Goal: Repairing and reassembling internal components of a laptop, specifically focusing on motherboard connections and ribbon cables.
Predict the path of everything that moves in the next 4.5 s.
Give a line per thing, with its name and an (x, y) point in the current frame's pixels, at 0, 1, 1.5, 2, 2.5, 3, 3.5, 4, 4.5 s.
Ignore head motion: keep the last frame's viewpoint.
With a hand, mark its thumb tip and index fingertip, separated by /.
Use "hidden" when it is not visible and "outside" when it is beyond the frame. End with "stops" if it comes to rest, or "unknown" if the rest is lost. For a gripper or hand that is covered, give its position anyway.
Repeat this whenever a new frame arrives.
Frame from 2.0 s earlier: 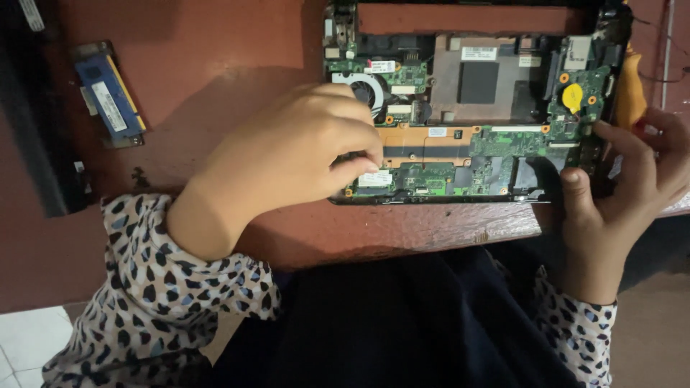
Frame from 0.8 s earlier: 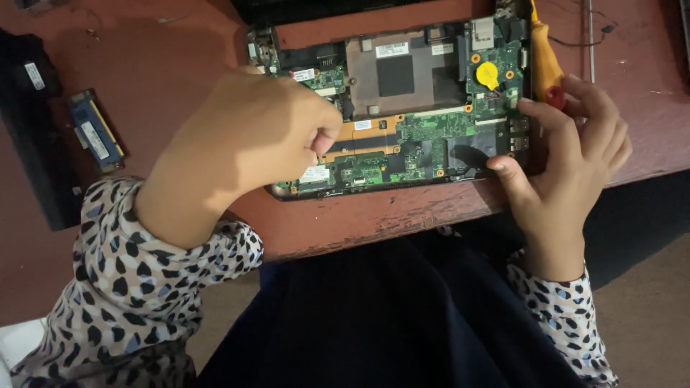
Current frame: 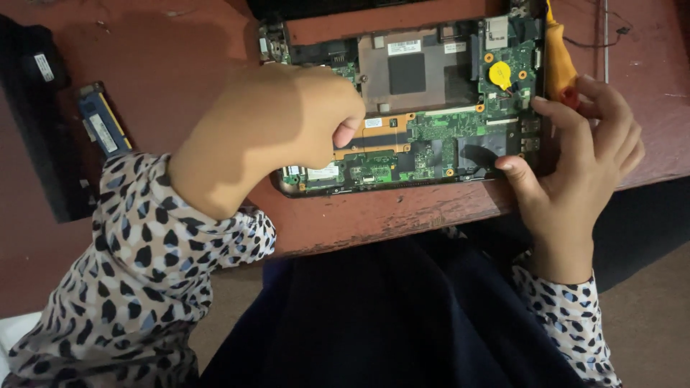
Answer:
left hand: (285, 136)/(315, 139) (352, 186)/(324, 157) (353, 200)/(330, 167) (269, 141)/(286, 135) (261, 122)/(280, 144) (277, 136)/(291, 157) (268, 126)/(294, 153) (299, 138)/(300, 153) (304, 132)/(281, 162)
right hand: (499, 160)/(538, 102) (510, 155)/(543, 101) (507, 153)/(541, 100) (510, 154)/(544, 103) (512, 158)/(543, 101) (514, 158)/(544, 101) (509, 159)/(543, 103) (507, 161)/(541, 104) (500, 164)/(539, 105)

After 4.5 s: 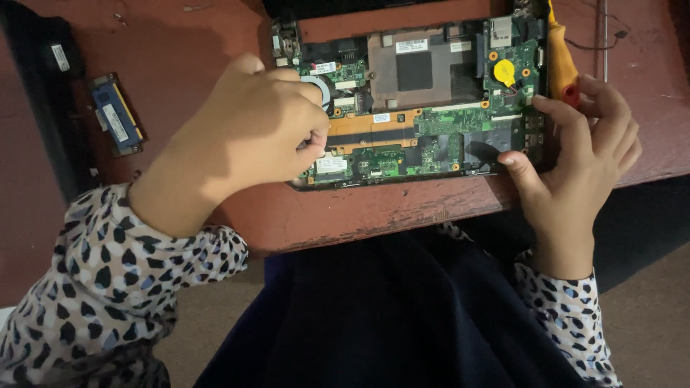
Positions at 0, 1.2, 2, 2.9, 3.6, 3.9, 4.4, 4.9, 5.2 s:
thin black wireless card cables: (329, 116) (334, 114) (335, 114) hidden hidden (312, 120) stops
left hand: (310, 123)/(287, 152) (280, 117)/(299, 141) (292, 121)/(286, 155) (288, 127)/(344, 132) (297, 129)/(321, 128) (304, 153)/(311, 165) (315, 172)/(319, 163) (312, 175)/(319, 158) (307, 168)/(313, 158)

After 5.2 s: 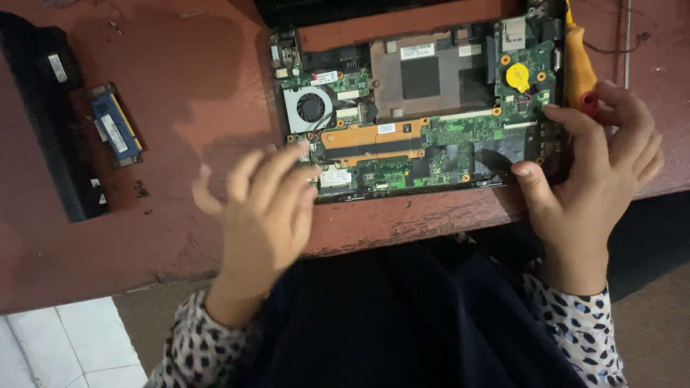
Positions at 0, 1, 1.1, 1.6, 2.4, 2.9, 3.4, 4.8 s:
left hand: (312, 182)/(318, 172) (292, 132)/(302, 143) (290, 132)/(295, 145) (298, 144)/(301, 150) (297, 134)/(301, 148) (292, 119)/(292, 154) (305, 125)/(303, 145) (314, 185)/(332, 166)
right hand: (513, 165)/(552, 109) (324, 184)/(338, 161) (315, 174)/(335, 160) (308, 171)/(329, 165) (333, 168)/(331, 166) (365, 159)/(331, 162) (369, 164)/(329, 165) (371, 199)/(381, 168)

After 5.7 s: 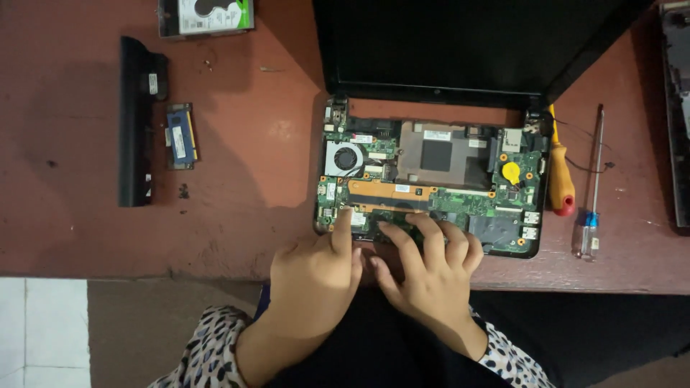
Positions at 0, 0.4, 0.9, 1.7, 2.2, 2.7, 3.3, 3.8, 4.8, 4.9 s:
black laptop palmrest cover: (678, 119) (678, 119) (678, 119) (678, 119) (678, 119) (678, 119) (678, 119) outside outside outside
yellow screwdriver with red cap: (560, 172) (560, 172) (560, 172) (560, 172) (558, 163) (559, 194) (561, 201) stops
left hand: (351, 250)/(346, 210) (356, 262)/(348, 213) (364, 262)/(358, 206) (357, 248)/(358, 192) (362, 246)/(355, 192) (364, 243)/(352, 196) (366, 255)/(356, 208) (366, 250)/(348, 193) (355, 261)/(341, 214) (346, 252)/(331, 219)
right hand: (374, 253)/(387, 224) (373, 256)/(386, 225) (377, 257)/(387, 228) (420, 290)/(429, 265) (558, 211)/(565, 185) (562, 223)/(567, 206) (636, 197)/outside (673, 193)/outside (662, 196)/outside (663, 195)/outside

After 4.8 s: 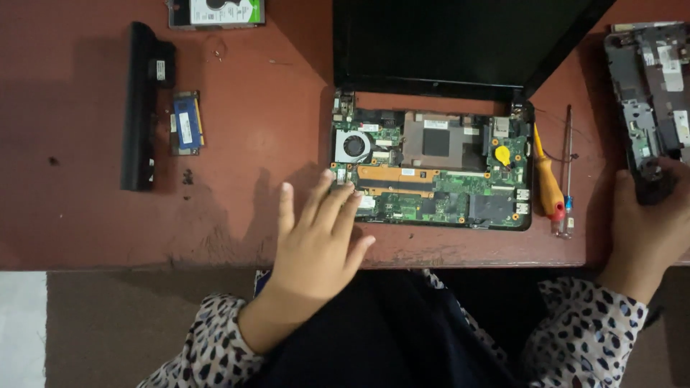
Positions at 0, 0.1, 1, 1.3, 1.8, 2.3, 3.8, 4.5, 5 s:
black laptop palmrest cover: (654, 110) (655, 108) (656, 108) (658, 107) outside outside (612, 235) outside outside
left hand: (374, 238)/(357, 195) (365, 230)/(351, 198) (372, 243)/(362, 197) (374, 240)/(365, 193) (377, 242)/(365, 192) (371, 244)/(366, 194) (420, 239)/(429, 179) (386, 242)/(362, 142) (393, 236)/(372, 140)
right hand: (627, 176)/(659, 163) (627, 174)/(658, 163) (629, 176)/(661, 165) (630, 170)/(664, 156) (679, 217)/outside outside outside outside (618, 154)/(624, 125)

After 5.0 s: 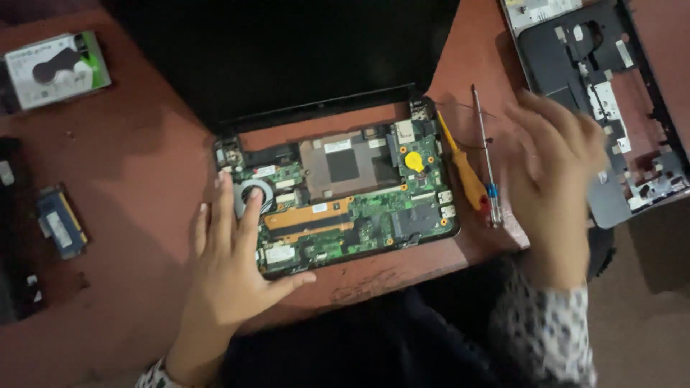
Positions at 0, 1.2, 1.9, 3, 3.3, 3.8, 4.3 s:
loose black wire with connector: (472, 148) (445, 104) (445, 123) (442, 117) (443, 115) (447, 108) (450, 101)
left hand: (314, 278)/(256, 188) (309, 278)/(253, 201) (319, 289)/(249, 199) (403, 156)/(412, 128) (402, 158)/(412, 127) (410, 157)/(411, 140) (399, 138)/(399, 135)
right hand: (509, 136)/(505, 107) (443, 115)/(458, 121) (456, 146)/(456, 142) (425, 151)/(435, 139) (424, 143)/(432, 141) (431, 141)/(437, 147) (439, 146)/(434, 140)

